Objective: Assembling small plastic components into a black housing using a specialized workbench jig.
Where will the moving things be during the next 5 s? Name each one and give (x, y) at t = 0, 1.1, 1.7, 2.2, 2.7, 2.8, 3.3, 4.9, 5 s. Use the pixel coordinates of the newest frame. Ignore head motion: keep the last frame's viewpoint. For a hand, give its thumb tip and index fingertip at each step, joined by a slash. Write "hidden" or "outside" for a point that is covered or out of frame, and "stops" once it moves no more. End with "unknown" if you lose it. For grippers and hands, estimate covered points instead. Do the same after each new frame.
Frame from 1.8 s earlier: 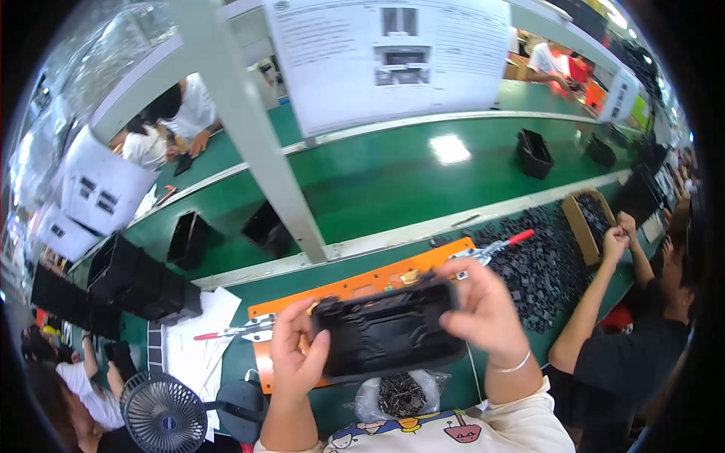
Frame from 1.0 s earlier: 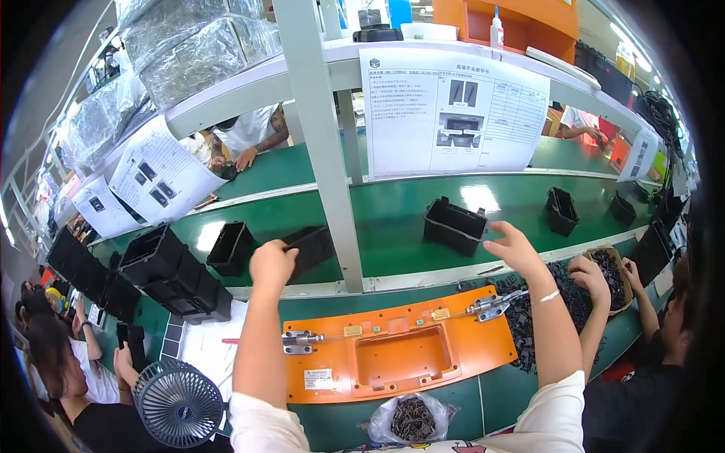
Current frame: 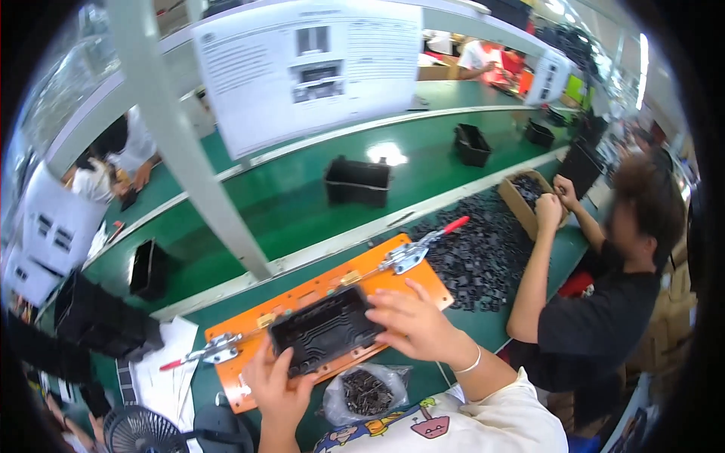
small black plastic latch: hidden (400, 299) (349, 339) (348, 348) (340, 367) (340, 350) (344, 284) (339, 281) (339, 281)
small black plastic latch: hidden hidden (324, 357) (334, 373) (332, 373) hidden hidden (284, 310) (285, 310)
left hand: (319, 374)/(288, 355) (329, 370)/(314, 360) (326, 366)/(324, 344) (337, 377)/(333, 370) (330, 378)/(324, 371) (330, 373)/(325, 367) (327, 341)/(322, 336) (285, 308)/(279, 305) (285, 308)/(279, 306)
right hand: (386, 333)/(377, 315) (408, 293)/(408, 293) (352, 358)/(333, 336) (347, 356)/(337, 343) (342, 377)/(334, 360) (346, 341)/(346, 329) (340, 275)/(341, 269) (343, 375)/(355, 355) (343, 375)/(355, 355)

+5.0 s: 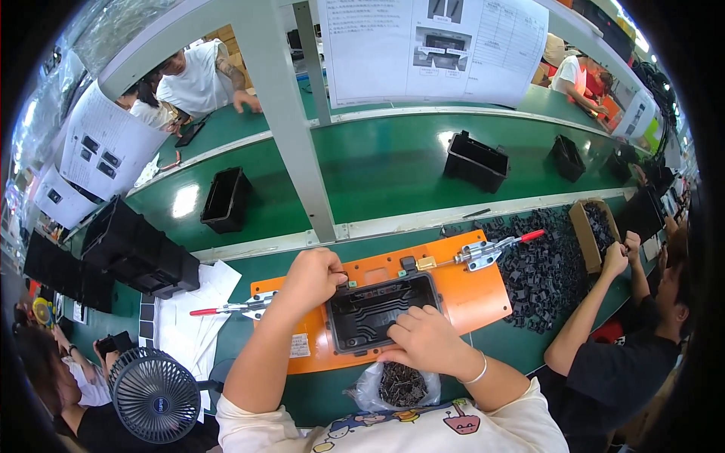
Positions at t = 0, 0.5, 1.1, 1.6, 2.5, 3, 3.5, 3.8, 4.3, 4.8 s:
red-handled toggle clamp: (496, 247) (496, 247) (496, 247) (496, 247) (496, 247) (495, 245) (496, 243) (497, 245) (463, 248) (494, 244)
left hand: (342, 277)/(336, 274) (343, 278)/(344, 263) (386, 389)/(388, 384) (382, 387)/(393, 381) (340, 295)/(337, 274) (413, 282)/(406, 271) (411, 282)/(406, 273) (413, 284)/(407, 276) (411, 282)/(406, 274) (409, 287)/(393, 263)
right hand: (384, 360)/(402, 342) (383, 358)/(401, 340) (410, 384)/(410, 380) (436, 292)/(435, 290) (491, 268)/(499, 249) (542, 228)/(534, 228) (546, 194)/(533, 209) (536, 201)/(529, 208) (457, 236)/(453, 215) (528, 199)/(536, 186)

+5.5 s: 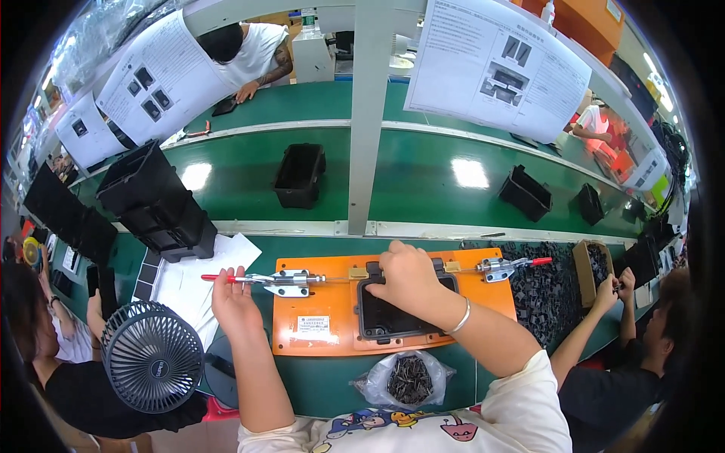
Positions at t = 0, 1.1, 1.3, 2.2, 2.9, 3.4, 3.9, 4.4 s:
black plastic housing: (402, 311) (402, 311) (402, 311) (402, 311) (402, 311) (402, 311) (402, 311) (425, 307)
red-handled toggle clamp: (267, 280) (305, 268) (297, 263) (293, 267) (284, 278) (300, 268) (280, 281) (280, 281)
left hand: (218, 270)/(222, 268) (306, 242)/(298, 257) (304, 240)/(297, 256) (295, 239)/(289, 256) (339, 265)/(329, 272) (308, 246)/(300, 260) (343, 301)/(322, 300) (406, 341)/(380, 348)
right hand: (375, 290)/(385, 270) (372, 288)/(385, 274) (375, 289)/(387, 273) (374, 275)/(378, 261) (372, 275)/(378, 263) (372, 271)/(377, 262) (450, 302)/(468, 286) (470, 291)/(475, 289)

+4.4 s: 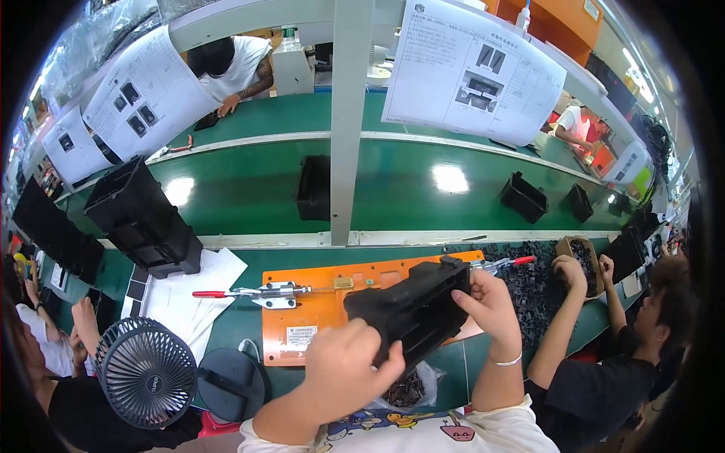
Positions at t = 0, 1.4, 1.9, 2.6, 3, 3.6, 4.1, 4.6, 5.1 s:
black plastic housing: (410, 311) (461, 196) (456, 192) (495, 193) stops
black plastic housing: (315, 187) (315, 187) (329, 188) (365, 298) (399, 302) (393, 301) (398, 310) stops
left hand: (392, 346)/(368, 353) (301, 215)/(295, 209) (319, 219)/(320, 204) (307, 349)/(315, 336) (339, 326)/(360, 307) (368, 338)/(357, 313) (361, 337)/(346, 311) (358, 335)/(346, 313) (356, 330)/(348, 313)
right hand: (454, 294)/(458, 291) (482, 192)/(487, 199) (467, 216)/(481, 200) (421, 313)/(416, 300) (431, 326)/(422, 320) (407, 339)/(402, 319) (494, 293)/(502, 285) (497, 288)/(497, 281) (517, 285)/(518, 277)

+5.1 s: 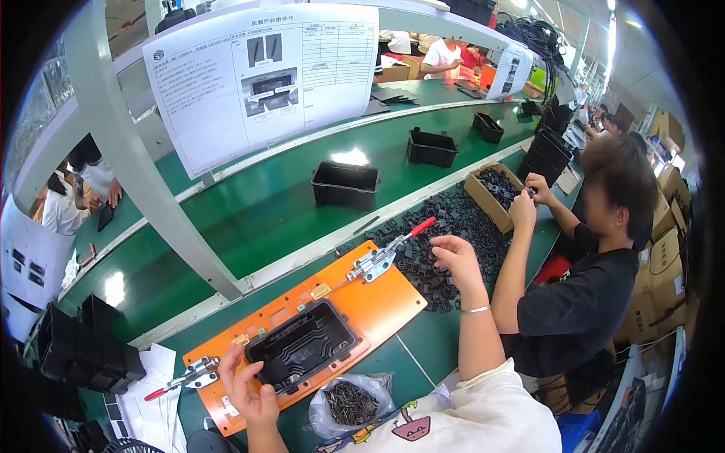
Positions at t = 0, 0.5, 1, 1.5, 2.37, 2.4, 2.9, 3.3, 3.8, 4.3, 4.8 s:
small black plastic latch: hidden hidden hidden (334, 363) (319, 304) (326, 299) (312, 288) (311, 294) stops
small black plastic latch: hidden hidden hidden (317, 365) (261, 345) (259, 344) hidden hidden hidden (258, 327) (259, 325)
left hand: (270, 383)/(262, 366) (283, 372)/(277, 365) (279, 370)/(276, 365) (325, 382)/(314, 362) (260, 350)/(251, 332) (261, 349)/(251, 332) (295, 347)/(293, 342) (298, 347)/(293, 340) (295, 346)/(290, 338) (254, 321)/(251, 318) (257, 322)/(253, 320)
right hand: (436, 250)/(434, 241) (438, 259)/(438, 254) (429, 266)/(435, 258) (329, 377)/(326, 364) (327, 311)/(317, 298) (329, 306)/(318, 294) (317, 286)/(310, 277) (316, 290)/(309, 285) (316, 296)/(311, 287) (331, 385)/(338, 363) (328, 385)/(339, 364)

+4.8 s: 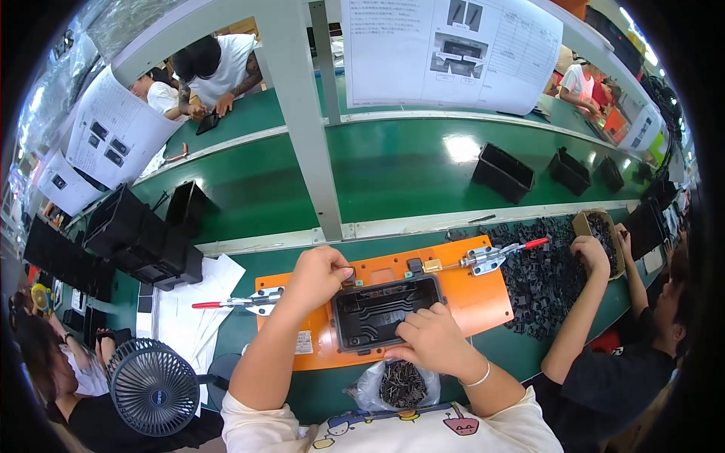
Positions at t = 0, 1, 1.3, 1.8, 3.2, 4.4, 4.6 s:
red-handled toggle clamp: (501, 253) (501, 253) (501, 253) (501, 253) (501, 253) (502, 250) (469, 258)
left hand: (347, 272)/(343, 268) (352, 276)/(355, 253) (391, 386)/(387, 381) (393, 388)/(392, 385) (400, 282)/(388, 245) (417, 282)/(401, 269) (415, 283)/(400, 267)
right hand: (390, 358)/(410, 342) (388, 355)/(406, 338) (412, 389)/(415, 373) (415, 391)/(413, 387) (552, 255)/(551, 247) (559, 192)/(543, 195) (457, 240)/(458, 218)

